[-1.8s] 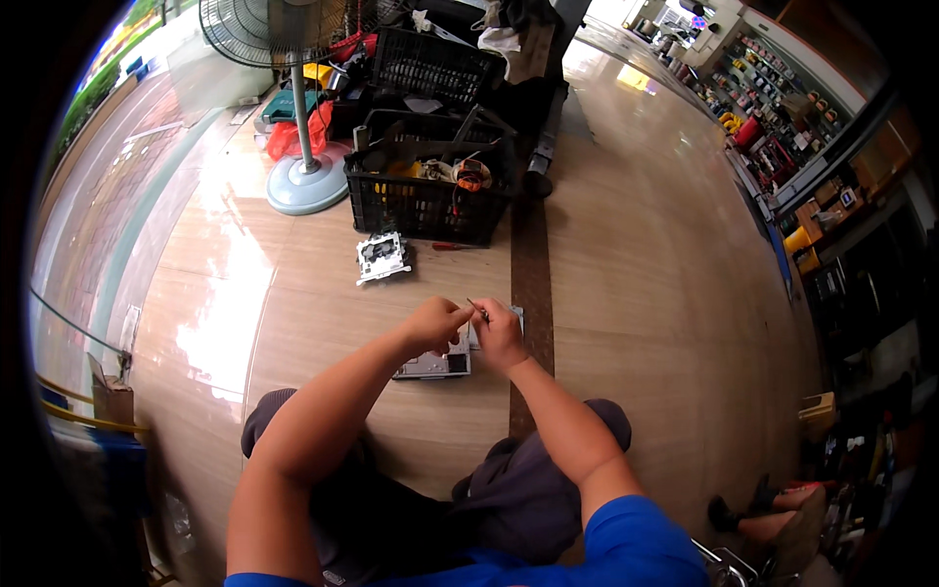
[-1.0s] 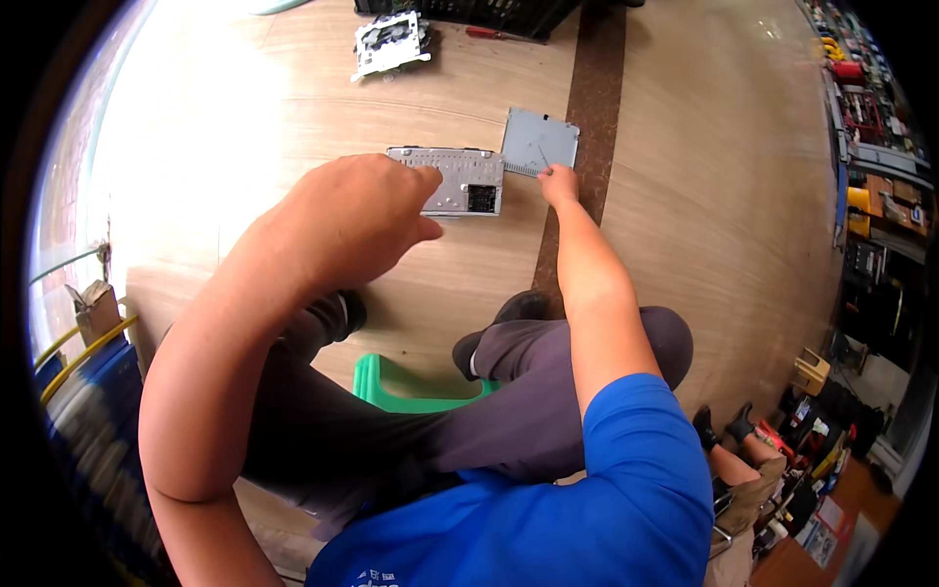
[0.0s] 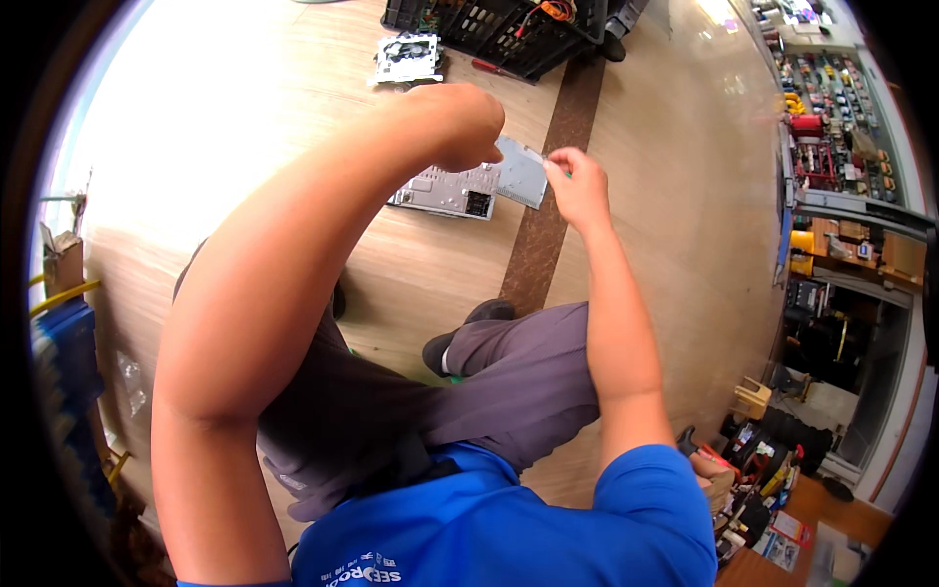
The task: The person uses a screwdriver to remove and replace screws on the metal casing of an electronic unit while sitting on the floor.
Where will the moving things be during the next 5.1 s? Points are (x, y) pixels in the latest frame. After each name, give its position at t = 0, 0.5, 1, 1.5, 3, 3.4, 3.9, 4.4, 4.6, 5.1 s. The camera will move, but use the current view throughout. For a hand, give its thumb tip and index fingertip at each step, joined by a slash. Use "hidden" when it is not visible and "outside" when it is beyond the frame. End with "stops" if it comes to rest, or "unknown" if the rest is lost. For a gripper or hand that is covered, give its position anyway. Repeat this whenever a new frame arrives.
small green-handled screwdriver: (540, 158) (524, 169) (513, 171) stops
left hand: (489, 157)/(467, 136) (458, 155)/(439, 140) (469, 165)/(449, 147) (462, 166)/(448, 145) (382, 233)/(390, 215) (377, 252)/(377, 232) (386, 249)/(382, 231) (392, 250)/(385, 232) stops
right hand: (542, 163)/(548, 157) (527, 171)/(534, 166) (521, 172)/(528, 169) (514, 174)/(521, 171) (512, 178)/(510, 176) (513, 163)/(517, 166) (517, 167)/(518, 164) (511, 162)/(515, 155) stops

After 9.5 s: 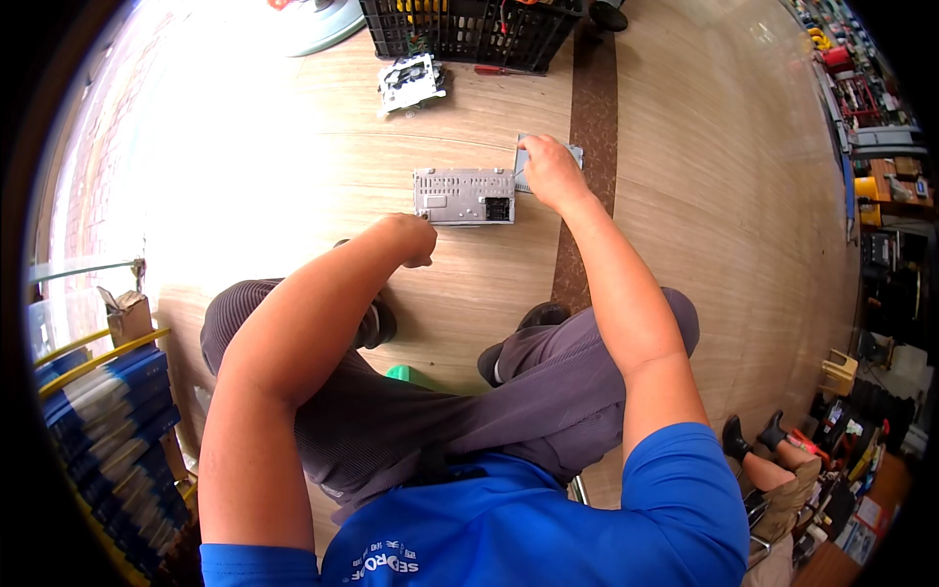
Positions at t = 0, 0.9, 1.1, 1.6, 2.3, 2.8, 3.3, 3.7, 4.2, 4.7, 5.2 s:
small green-handled screwdriver: (519, 161) (519, 162) (519, 162) (520, 160) (498, 170) (499, 160) (532, 146) (595, 187) (567, 158) (555, 215) (549, 243)
left hand: (427, 263)/(417, 249) (426, 264)/(416, 251) (427, 263)/(416, 251) (427, 263)/(416, 250) (453, 210)/(450, 191) (461, 196)/(450, 196) (519, 128)/(513, 155) (584, 167)/(559, 197) (487, 207)/(459, 216) (375, 179)/(381, 134) (357, 154)/(364, 108)
right hand: (529, 155)/(523, 147) (520, 163)/(514, 146) (531, 163)/(527, 151) (529, 153)/(519, 142) (506, 163)/(499, 144) (506, 152)/(499, 136) (531, 142)/(521, 136) (584, 184)/(582, 179) (556, 156)/(557, 155) (551, 198)/(553, 200) (556, 203)/(557, 204)

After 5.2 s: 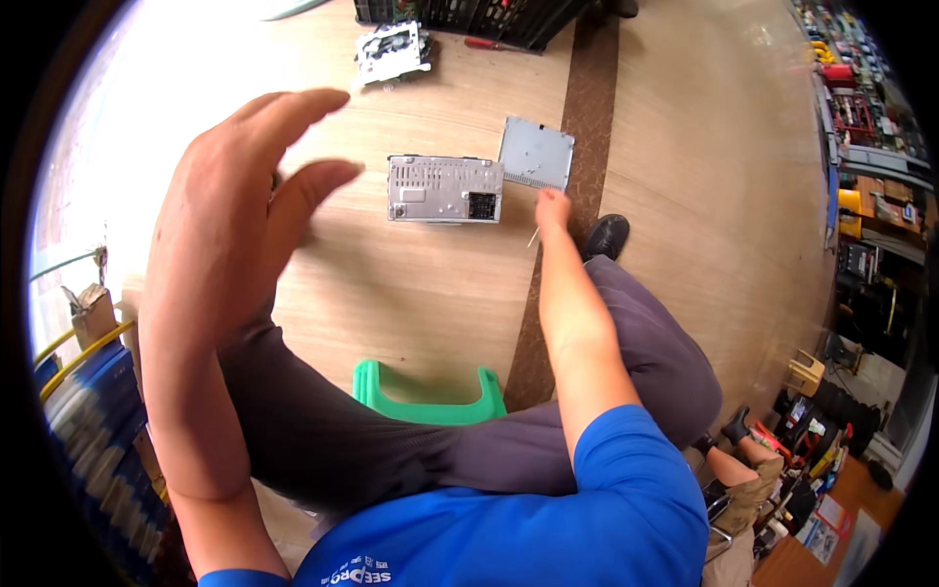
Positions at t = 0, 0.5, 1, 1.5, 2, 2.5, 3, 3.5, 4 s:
small green-handled screwdriver: (536, 232) (509, 292) hidden hidden hidden hidden hidden hidden (607, 238)
left hand: (331, 160)/(343, 94) (165, 308)/(168, 287) (213, 340)/(214, 321) (211, 397)/(213, 392) (291, 493)/(276, 499) (293, 417)/(278, 409) (240, 372)/(221, 379) (262, 410)/(249, 417) (408, 226)/(380, 209)
right hand: (548, 190)/(548, 191) (502, 252)/(510, 252) (469, 258)/(481, 256) (460, 257)/(472, 254) (451, 257)/(462, 250) (685, 236)/(685, 226) (653, 379)/(664, 398) (629, 440)/(644, 446) (594, 235)/(589, 214)

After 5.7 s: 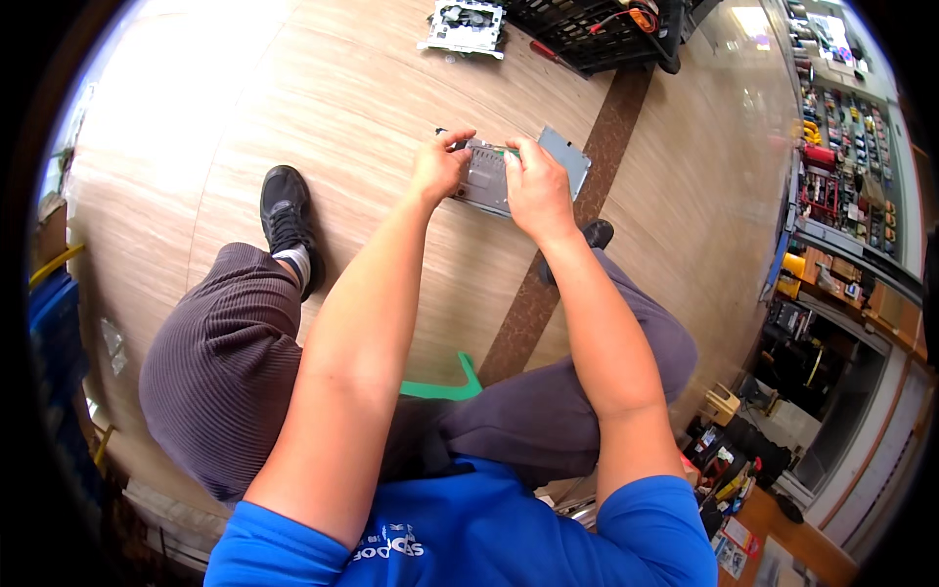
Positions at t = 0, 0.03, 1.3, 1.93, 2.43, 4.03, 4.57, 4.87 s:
right hand: (508, 155)/(511, 143) (508, 155)/(511, 144) (495, 154)/(496, 128) (486, 155)/(493, 135) (479, 155)/(491, 143) (488, 158)/(495, 129) stops

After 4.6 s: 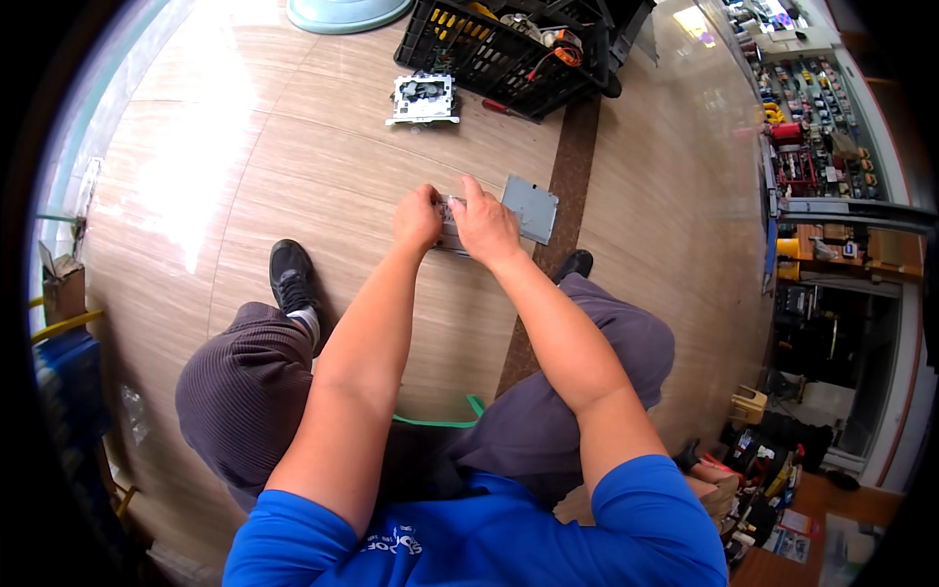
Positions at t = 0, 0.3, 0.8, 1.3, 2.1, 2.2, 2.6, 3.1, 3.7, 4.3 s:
small green-handled screwdriver: (449, 200) (457, 200) (450, 201) (451, 201) (457, 199) (456, 199) (455, 200) (450, 201) (454, 200) (476, 223)
left hand: (439, 206)/(435, 201) (443, 206)/(439, 200) (441, 206)/(436, 201) (438, 206)/(435, 202) (438, 205)/(436, 201) (439, 206)/(436, 202) (438, 204)/(436, 202) (437, 204)/(437, 201) (439, 204)/(437, 201) (423, 176)/(425, 182)
right hand: (458, 204)/(463, 180) (458, 205)/(464, 179) (455, 212)/(457, 187) (456, 211)/(459, 188) (462, 205)/(469, 202) (462, 205)/(470, 203) (462, 207)/(467, 203) (465, 213)/(462, 198) (463, 211)/(462, 193) (492, 234)/(491, 229)

